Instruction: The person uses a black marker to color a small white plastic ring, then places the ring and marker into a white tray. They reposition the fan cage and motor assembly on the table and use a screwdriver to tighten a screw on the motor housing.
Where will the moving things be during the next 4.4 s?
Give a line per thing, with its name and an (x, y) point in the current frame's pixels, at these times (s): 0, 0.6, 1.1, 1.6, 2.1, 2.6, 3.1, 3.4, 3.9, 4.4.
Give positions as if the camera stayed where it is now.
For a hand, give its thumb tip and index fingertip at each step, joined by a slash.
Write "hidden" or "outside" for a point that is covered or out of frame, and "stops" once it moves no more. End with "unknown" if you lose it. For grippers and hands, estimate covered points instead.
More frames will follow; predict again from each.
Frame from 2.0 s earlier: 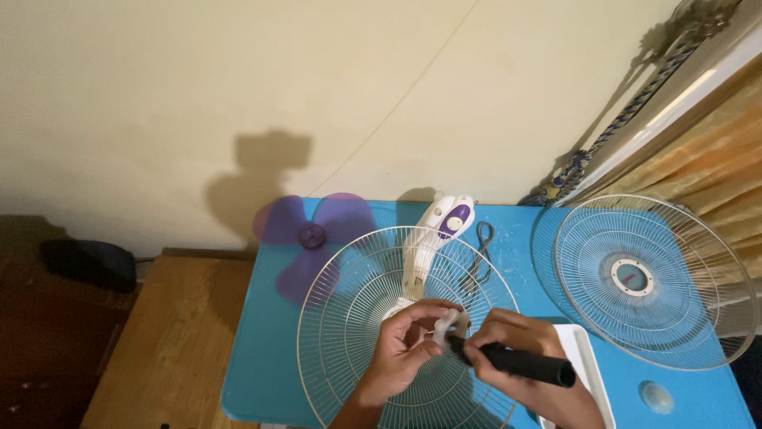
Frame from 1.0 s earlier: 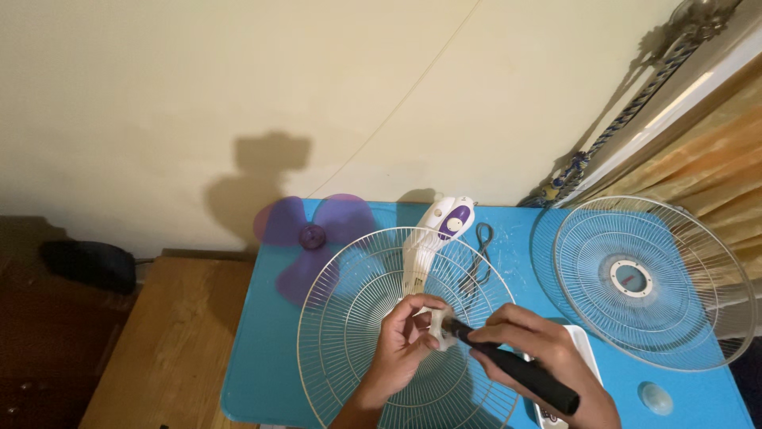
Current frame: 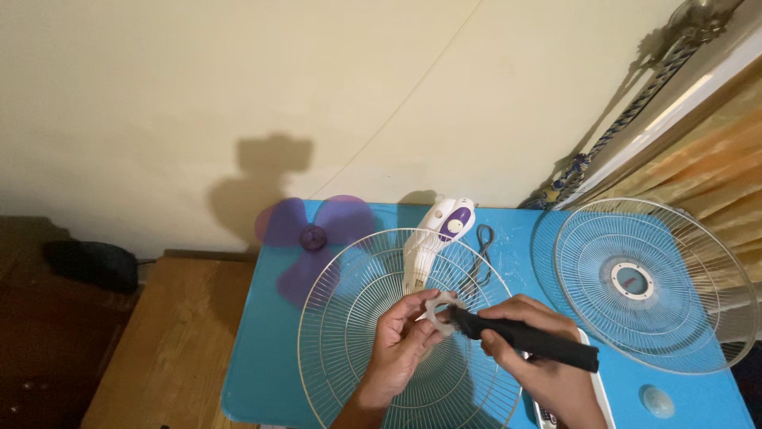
small white plastic ring: (444, 313) (442, 309) (448, 316) (439, 330) (438, 325) (433, 330) (436, 330) (438, 319) stops
black marker-like brush: (525, 338) (499, 347) (523, 343) (503, 336) (498, 359) (497, 354) (502, 343) (494, 359) (494, 350) (503, 341)
left hand: (435, 317)/(440, 292) (429, 317)/(429, 296) (435, 321)/(437, 299) (431, 327)/(437, 305) (425, 327)/(440, 306) (427, 327)/(443, 305) (421, 330)/(444, 314) (424, 324)/(441, 305) (428, 320)/(442, 299) (426, 316)/(436, 320)
right hand: (484, 339)/(483, 319) (462, 345)/(463, 327) (483, 340)/(478, 326) (465, 335)/(461, 310) (460, 364)/(452, 340) (460, 351)/(453, 329) (464, 335)/(461, 313) (459, 360)/(452, 335) (456, 343)/(453, 323) (472, 335)/(470, 313)

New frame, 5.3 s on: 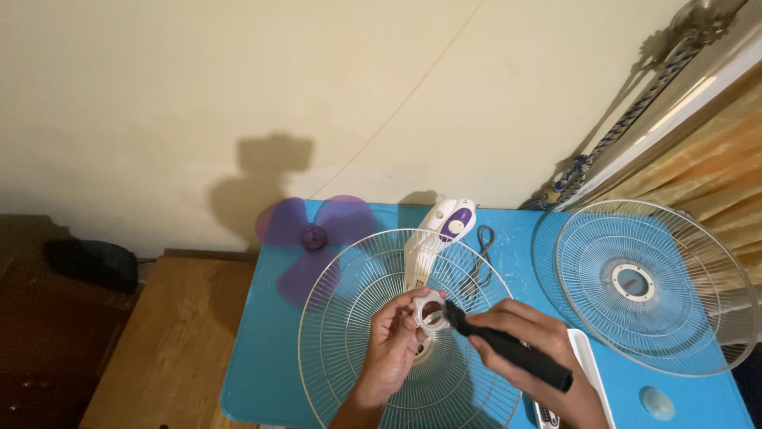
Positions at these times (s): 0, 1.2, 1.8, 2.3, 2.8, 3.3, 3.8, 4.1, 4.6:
small white plastic ring: (431, 313) (424, 314) (429, 316) (435, 329) (436, 328) (439, 324) (431, 317) (427, 311) (427, 310)
black marker-like brush: (508, 347) (502, 370) (507, 371) (497, 350) (504, 344) (517, 338) (519, 350) (504, 360) (486, 382)
left hand: (412, 314)/(428, 293) (409, 328)/(420, 293) (414, 330)/(426, 296) (429, 329)/(435, 306) (425, 331)/(428, 312) (426, 325)/(437, 306) (412, 318)/(428, 297) (407, 314)/(422, 293) (409, 318)/(418, 295)
right hand: (475, 343)/(471, 321) (468, 369)/(460, 349) (469, 370)/(464, 351) (461, 346)/(455, 325) (467, 333)/(465, 315) (479, 327)/(479, 312) (480, 347)/(478, 331) (467, 357)/(462, 339) (449, 372)/(447, 356)

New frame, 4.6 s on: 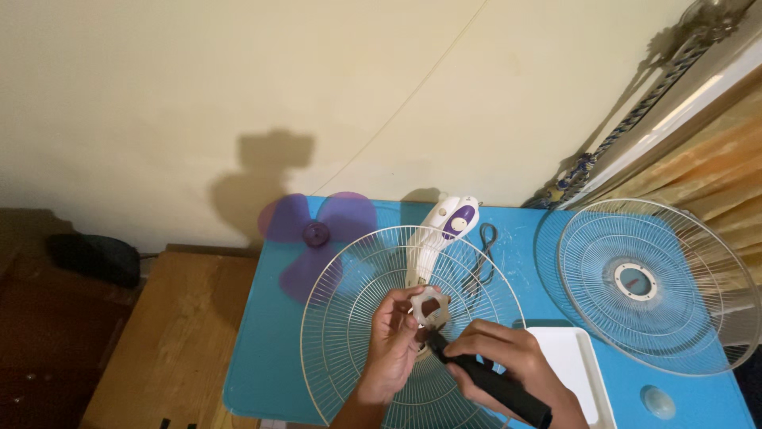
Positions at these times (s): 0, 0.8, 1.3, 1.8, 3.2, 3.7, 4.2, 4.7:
small white plastic ring: (430, 307) (426, 320) (426, 322) (445, 320) (441, 286) stops
black marker-like brush: (488, 380) (488, 366) (509, 354) (516, 338) (510, 344) (490, 345) (492, 354) (510, 348)
left hand: (411, 316)/(420, 292) (417, 337)/(421, 304) (407, 323)/(423, 304) (428, 318)/(444, 303) (422, 288)/(435, 269) (432, 293)/(435, 272) (438, 300)/(437, 273) (423, 286)/(434, 268)
right hand: (451, 370)/(449, 354) (452, 366)/(450, 342) (474, 350)/(472, 330) (483, 333)/(484, 314) (474, 332)/(480, 312) (453, 333)/(456, 311) (455, 341)/(459, 321) (470, 338)/(474, 315)

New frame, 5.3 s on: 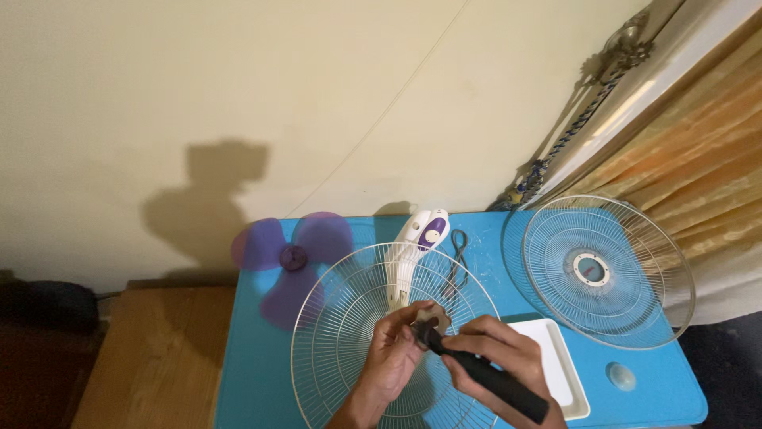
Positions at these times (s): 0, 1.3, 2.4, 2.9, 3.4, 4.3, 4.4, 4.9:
small white plastic ring: (432, 321) (419, 313) (435, 306) (423, 309) stops
black marker-like brush: (483, 372) (482, 384) (489, 360) (497, 365) (500, 350) (498, 344) (497, 344) (497, 376)
left hand: (408, 327)/(429, 307) (395, 316)/(416, 294) (412, 310)/(431, 292) (401, 313)/(420, 292) (401, 313)/(415, 297) (400, 322)/(406, 306) (403, 318)/(412, 302) (410, 312)/(427, 293)
right hand: (445, 364)/(446, 341) (447, 379)/(449, 365) (456, 358)/(457, 337) (461, 363)/(464, 341) (459, 338)/(467, 320) (462, 330)/(469, 319) (460, 336)/(468, 319) (462, 373)/(466, 360)

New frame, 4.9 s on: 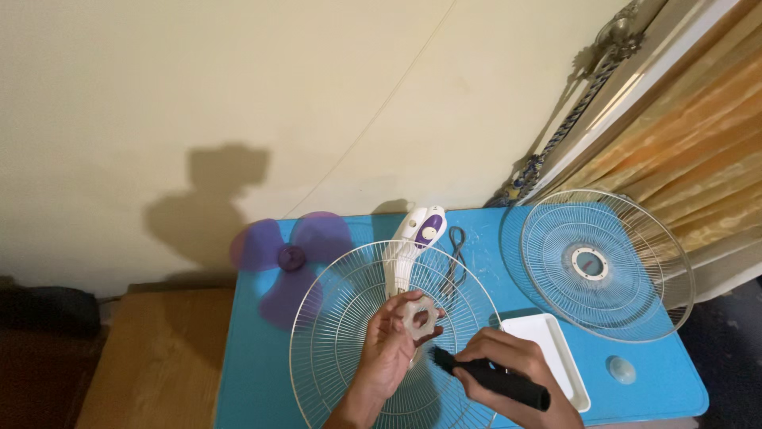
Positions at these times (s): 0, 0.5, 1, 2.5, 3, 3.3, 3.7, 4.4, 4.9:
small white plastic ring: (419, 317) (436, 328) (439, 330) (427, 318) (428, 315) stops
black marker-like brush: (492, 379) (520, 369) (518, 351) (505, 357) (503, 353) (501, 368) (498, 355) (486, 369) (500, 342)
left hand: (404, 315)/(421, 296) (439, 349)/(437, 305) (440, 349)/(439, 308) (416, 312)/(422, 294) (415, 310)/(420, 296) (412, 308)/(418, 298) (417, 311)/(413, 309) (417, 308)/(413, 311) (420, 313)/(417, 327)
right hand: (456, 376)/(460, 363) (479, 366)/(482, 343) (483, 341)/(487, 323) (470, 353)/(472, 335) (467, 351)/(469, 332) (464, 366)/(464, 349) (461, 348)/(465, 328) (454, 368)/(452, 349) (471, 329)/(475, 311)

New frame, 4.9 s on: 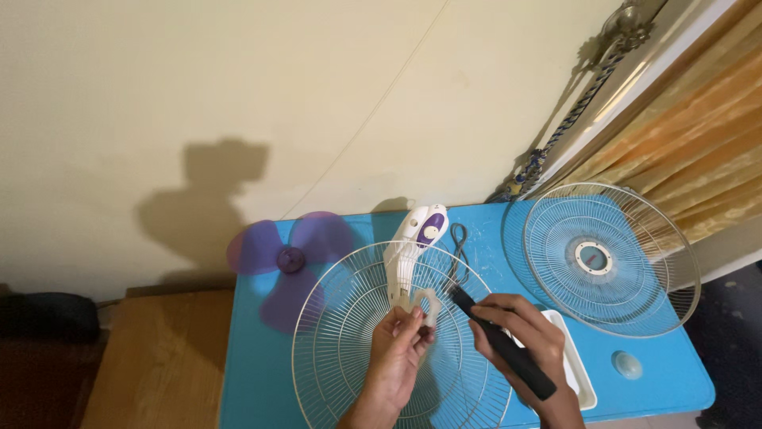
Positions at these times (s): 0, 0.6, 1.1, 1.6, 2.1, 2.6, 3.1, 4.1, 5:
small white plastic ring: (425, 307) (427, 310) (417, 313) (417, 312) (409, 310) (413, 309) (422, 320) (410, 324) (541, 336)
black marker-like brush: (502, 342) (498, 355) (503, 350) (477, 354) (475, 362) (472, 367) (487, 360) (540, 350) (601, 325)
left hand: (420, 311)/(418, 325) (415, 309)/(416, 307) (415, 308)/(415, 308) (418, 313)/(415, 317) (413, 309)/(412, 316) (415, 312)/(419, 315) (423, 319)/(420, 329) (406, 323)/(406, 330) (534, 329)/(524, 334)
right hand: (473, 328)/(477, 311) (462, 347)/(461, 328) (468, 340)/(472, 320) (445, 350)/(443, 330) (443, 358)/(440, 340) (441, 356)/(443, 337) (454, 345)/(458, 329) (503, 345)/(504, 326) (603, 341)/(593, 328)

